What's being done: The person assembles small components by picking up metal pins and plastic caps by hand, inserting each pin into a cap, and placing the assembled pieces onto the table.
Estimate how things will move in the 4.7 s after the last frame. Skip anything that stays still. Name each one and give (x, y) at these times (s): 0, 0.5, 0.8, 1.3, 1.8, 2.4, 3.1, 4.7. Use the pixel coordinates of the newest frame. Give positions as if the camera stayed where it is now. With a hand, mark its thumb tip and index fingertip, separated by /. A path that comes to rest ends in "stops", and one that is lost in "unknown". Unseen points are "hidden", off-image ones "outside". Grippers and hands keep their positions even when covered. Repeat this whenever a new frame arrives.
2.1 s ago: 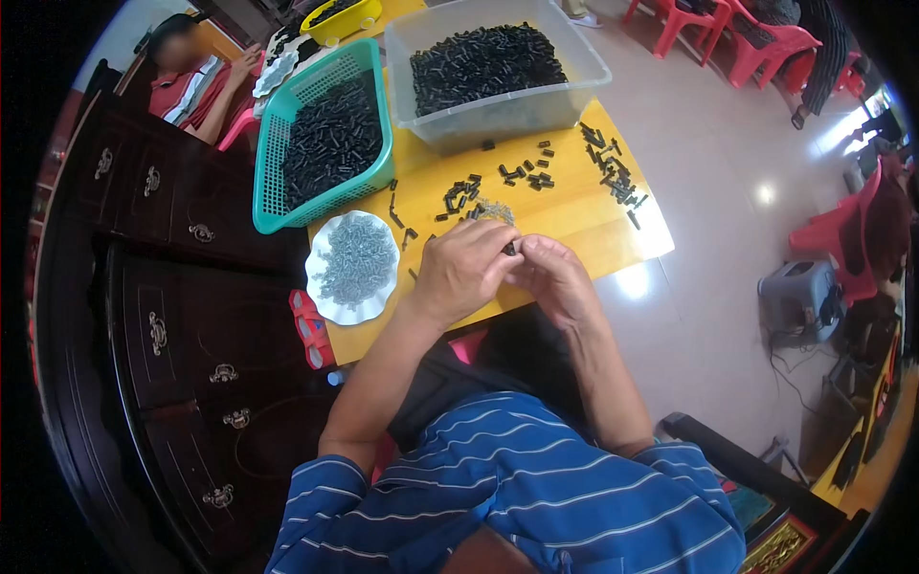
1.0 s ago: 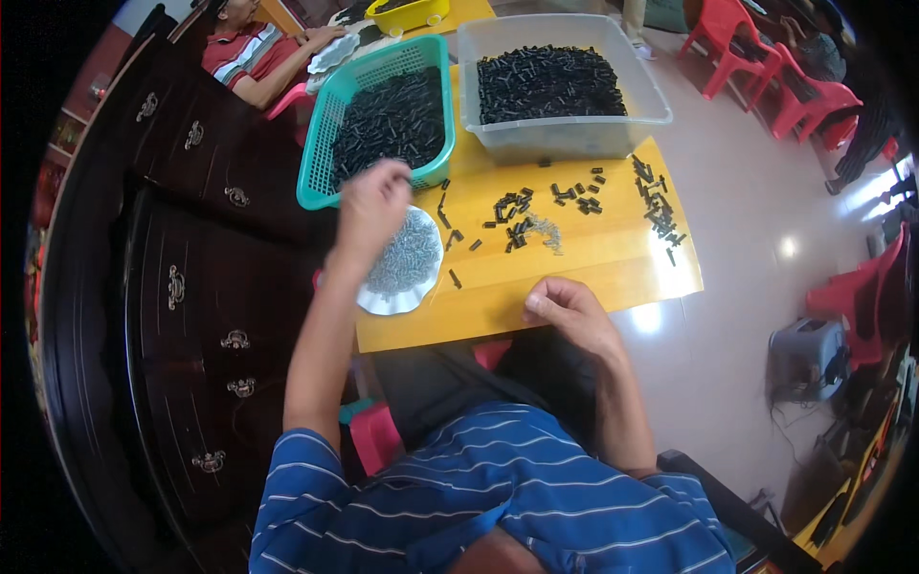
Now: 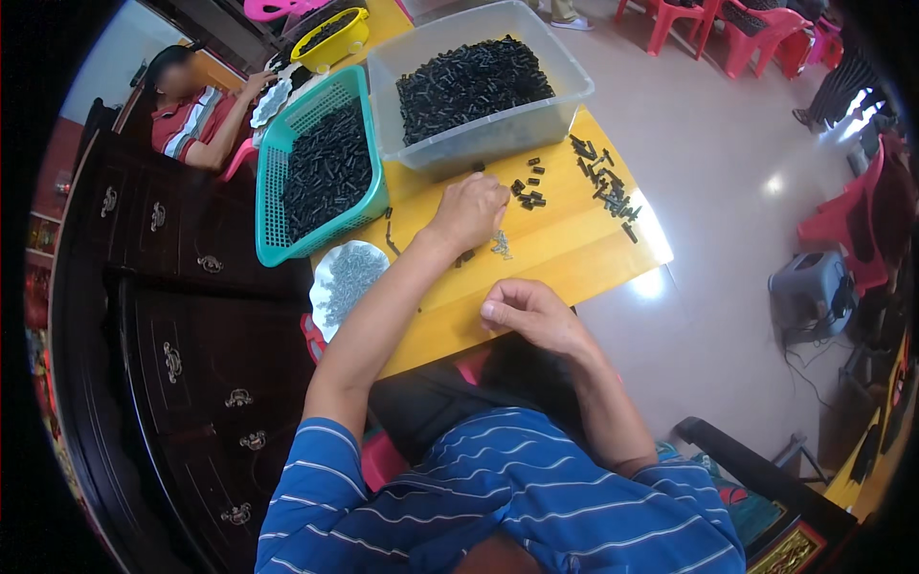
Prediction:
black plastic cap: (430, 264) (430, 264) (430, 264) hidden hidden hidden (548, 243) (517, 264)
left hand: (502, 202)/(498, 201) (422, 264)/(422, 253) (410, 272)/(410, 264) (438, 261)/(429, 259) (501, 279)/(503, 269) (512, 261)/(506, 256) (503, 255)/(500, 252) (489, 270)/(485, 254)
right hand: (484, 303)/(488, 315) (487, 302)/(489, 313) (487, 301)/(491, 311) (486, 301)/(490, 311) (512, 266)/(506, 273) (565, 240)/(558, 225) (553, 241)/(550, 233) (517, 268)/(514, 251)

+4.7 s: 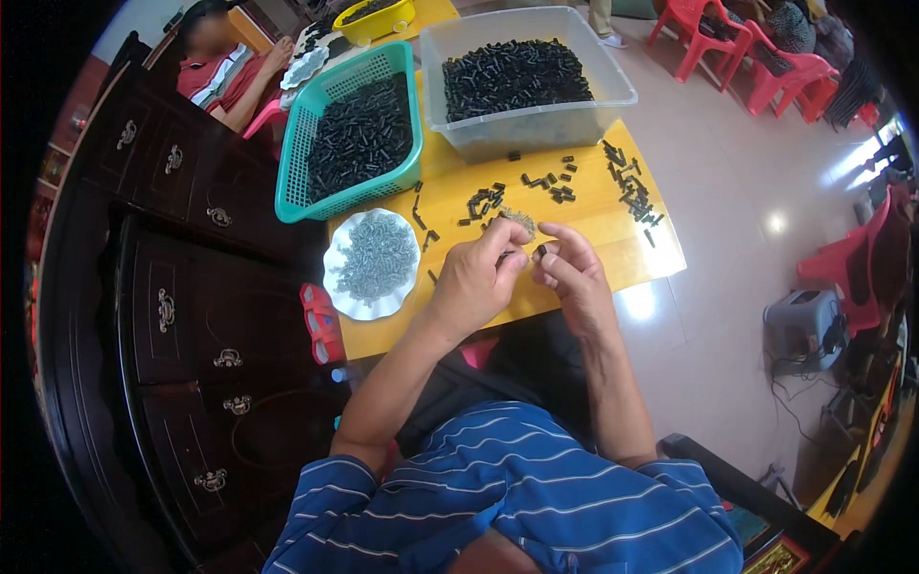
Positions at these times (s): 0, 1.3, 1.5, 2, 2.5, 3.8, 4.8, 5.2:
black plastic cap: (540, 253) (542, 259) (556, 253) (544, 249) (532, 254) (528, 255) (524, 263) (525, 275)
left hand: (520, 250)/(519, 234) (523, 252)/(524, 233) (503, 240)/(506, 232) (513, 254)/(515, 245) (511, 254)/(511, 239) (525, 265)/(527, 220) (527, 268)/(529, 248) (529, 282)/(532, 252)
right hand: (546, 253)/(544, 237) (555, 255)/(545, 248) (571, 249)/(558, 242) (556, 248)/(549, 241) (542, 254)/(540, 245) (535, 262)/(528, 252) (545, 253)/(520, 259) (533, 265)/(521, 270)

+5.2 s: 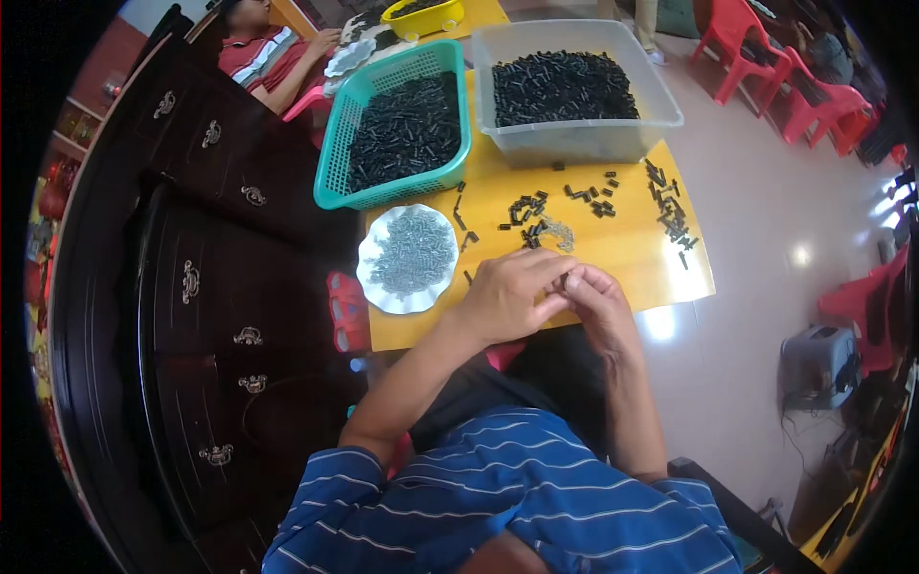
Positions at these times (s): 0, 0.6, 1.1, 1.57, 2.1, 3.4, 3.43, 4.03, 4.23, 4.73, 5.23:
left hand: (565, 291)/(571, 262) (435, 201)/(435, 183) (586, 478)/(647, 449) (490, 527)/(530, 542) (417, 282)/(415, 260) (559, 252)/(558, 245) (555, 251)/(554, 245) (538, 294)/(546, 272) (537, 296)/(546, 270) (528, 286)/(535, 259) (530, 288)/(537, 263)
right hand: (570, 275)/(557, 278) (542, 293)/(538, 298) (546, 291)/(542, 296) (547, 289)/(543, 294) (541, 293)/(537, 299) (529, 331)/(531, 341) (531, 324)/(532, 335) (549, 283)/(539, 298) (547, 285)/(537, 297) (542, 289)/(542, 293) (542, 294)/(543, 295)

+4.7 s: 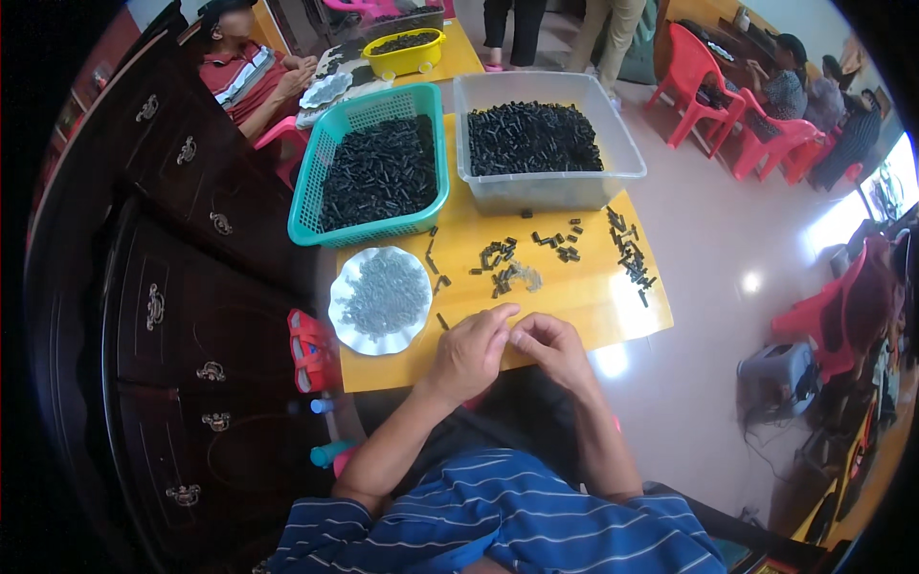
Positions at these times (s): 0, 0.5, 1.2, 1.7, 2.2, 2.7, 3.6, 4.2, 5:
black plastic cap: hidden hidden hidden hidden hidden (573, 267) (584, 274) (511, 329) (511, 331)
left hand: (503, 329)/(510, 303) (505, 331)/(512, 307) (499, 337)/(502, 321) (496, 340)/(500, 325) (496, 340)/(497, 324) (502, 342)/(503, 326) (501, 340)/(502, 325) (496, 328)/(494, 301) (490, 335)/(486, 308)
right hand: (514, 332)/(513, 336) (514, 336)/(514, 338) (560, 280)/(565, 281) (573, 253)/(576, 251) (577, 256)/(581, 252) (579, 266)/(582, 264) (590, 271)/(581, 263) (521, 324)/(519, 320) (517, 330)/(510, 321)

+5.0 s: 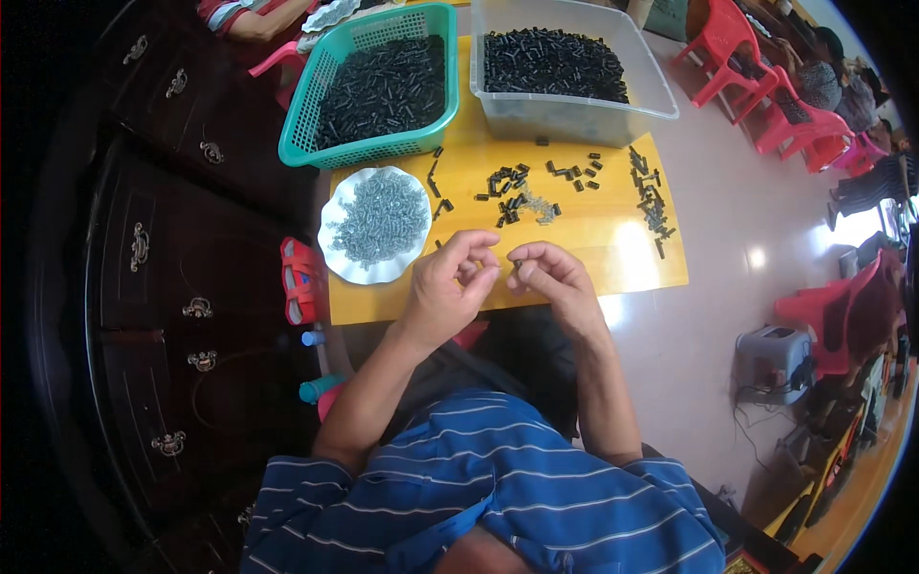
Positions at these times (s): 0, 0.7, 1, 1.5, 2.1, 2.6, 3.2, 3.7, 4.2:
black plastic cap: (517, 265) (516, 269) (525, 260) (538, 246) (533, 248) (522, 257) (520, 255) (524, 253) (526, 267)
left hand: (493, 267)/(492, 237) (504, 269)/(505, 237) (517, 274)/(519, 244) (499, 224)/(492, 212) (498, 241)/(498, 236) (506, 250)/(509, 244) (514, 247)/(521, 223) (518, 261)/(526, 232) (520, 269)/(523, 257)
right hand: (523, 265)/(516, 254) (526, 259)/(523, 262) (535, 261)/(530, 266) (552, 243)/(541, 239) (546, 245)/(534, 243) (532, 251)/(524, 252) (530, 255)/(520, 253) (538, 251)/(525, 254) (542, 256)/(522, 261)

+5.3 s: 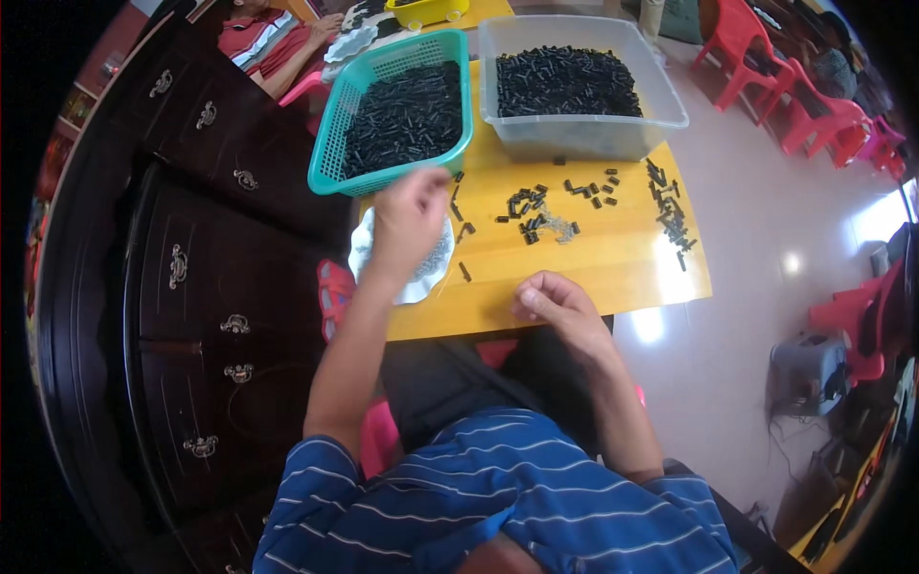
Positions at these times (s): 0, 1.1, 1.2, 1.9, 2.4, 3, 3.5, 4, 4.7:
black plastic cap: hidden hidden hidden (615, 246) (609, 243) (576, 255) (549, 269) (543, 273) (534, 279)
left hand: (446, 192)/(448, 174) (521, 254)/(518, 247) (523, 255)/(519, 248) (555, 259)/(562, 244) (563, 247)/(565, 237) (536, 254)/(538, 248) (538, 262)/(542, 252) (530, 274)/(535, 266) (522, 272)/(529, 253)
right hand: (527, 288)/(520, 295) (530, 287)/(527, 290) (532, 284)/(529, 286) (623, 242)/(617, 239) (622, 244)/(614, 237) (586, 253)/(580, 247) (556, 267)/(551, 257) (550, 272)/(542, 267) (541, 276)/(536, 273)

